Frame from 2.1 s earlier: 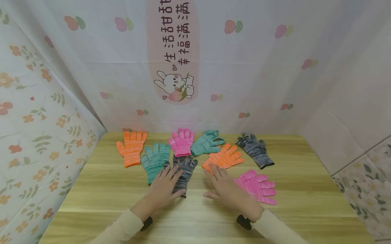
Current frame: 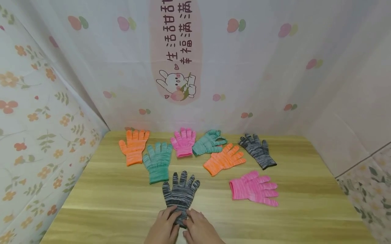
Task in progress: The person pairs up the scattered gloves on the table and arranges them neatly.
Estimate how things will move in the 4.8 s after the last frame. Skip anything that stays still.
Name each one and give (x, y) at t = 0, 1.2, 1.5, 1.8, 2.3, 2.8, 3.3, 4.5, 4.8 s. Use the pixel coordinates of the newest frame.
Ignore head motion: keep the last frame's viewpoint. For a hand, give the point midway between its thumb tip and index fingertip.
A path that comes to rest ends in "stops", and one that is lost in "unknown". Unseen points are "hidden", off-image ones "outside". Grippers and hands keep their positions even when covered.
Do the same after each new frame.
dark gray striped glove: (180, 196) (145, 200) (146, 200) (144, 201) (144, 201) (144, 198) (147, 188) stops
teal knit glove: (157, 162) (157, 162) (157, 162) (157, 162) (155, 156) (151, 148) stops
left hand: (182, 221) (135, 214) (135, 212) (135, 213) (135, 213) (135, 210) (138, 202) (136, 197) (135, 197)
right hand: (185, 232) (145, 236) (146, 230) (154, 184) (152, 170) (149, 168) (149, 203) (150, 200) (158, 187)

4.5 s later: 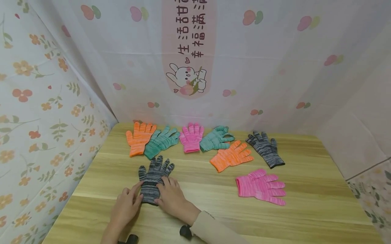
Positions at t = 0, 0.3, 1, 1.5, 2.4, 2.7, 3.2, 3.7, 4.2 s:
dark gray striped glove: (266, 149) (266, 149) (266, 149) (266, 149) (269, 149) (270, 143) (252, 131) (192, 136) (168, 144)
right hand: (157, 193) (165, 181) (267, 153) (284, 159) (286, 155) (286, 138) (256, 117) (195, 122) (165, 132)

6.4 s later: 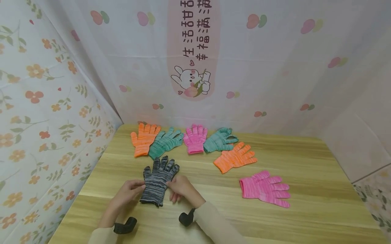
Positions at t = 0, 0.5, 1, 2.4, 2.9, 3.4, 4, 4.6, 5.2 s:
dark gray striped glove: (158, 181) (156, 181) (157, 180) (163, 180) (166, 180) (167, 181) stops
left hand: (147, 186) (147, 188) (148, 187) (165, 183) (167, 186) (168, 184) (170, 183) (172, 175) (175, 180)
right hand: (169, 189) (165, 185) (167, 187) (166, 165) (168, 161) (172, 161) (171, 160) (178, 162) (176, 162)

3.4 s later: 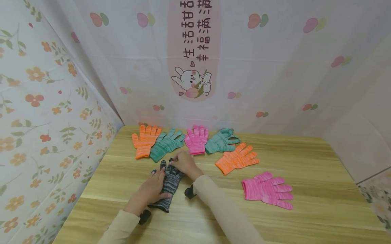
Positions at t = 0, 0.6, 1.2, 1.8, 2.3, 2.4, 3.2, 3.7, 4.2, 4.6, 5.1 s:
dark gray striped glove: (169, 183) (169, 182) (170, 184) (171, 182) (171, 182) (171, 182) (167, 182) (164, 183) (162, 182) (159, 182) (163, 182)
left hand: (169, 186) (172, 185) (173, 176) (177, 181) (177, 181) (177, 181) (164, 187) (155, 184) stops
right hand: (173, 163) (172, 161) (179, 163) (178, 163) (181, 161) (182, 162) (180, 167) (177, 171) (171, 183) (166, 188) unknown

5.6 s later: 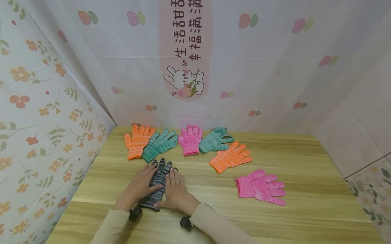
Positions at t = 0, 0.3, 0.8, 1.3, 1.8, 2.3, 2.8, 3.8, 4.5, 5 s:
pink knit glove: (260, 186) (260, 186) (260, 186) (261, 185) (232, 188) (204, 192) (193, 184) (193, 180) stops
left hand: (161, 178) (161, 176) (171, 170) (212, 187) (213, 195) (196, 202) (185, 194) (184, 182) (181, 183) (188, 188)

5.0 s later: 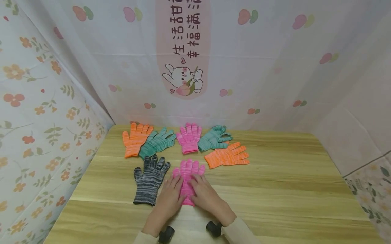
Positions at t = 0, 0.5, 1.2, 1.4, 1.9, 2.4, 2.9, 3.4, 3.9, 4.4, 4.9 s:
pink knit glove: (189, 138) (189, 138) (189, 138) (188, 138) (188, 139) (190, 137) (191, 145) (188, 162) (189, 172) (188, 178) (188, 180)
left hand: (186, 187) (185, 188) (180, 197) (180, 196) unknown
right hand: (191, 188) (188, 183) (194, 150) (195, 149) (198, 150) (197, 138) (200, 146) (197, 173) (195, 194) (195, 202) (196, 205)

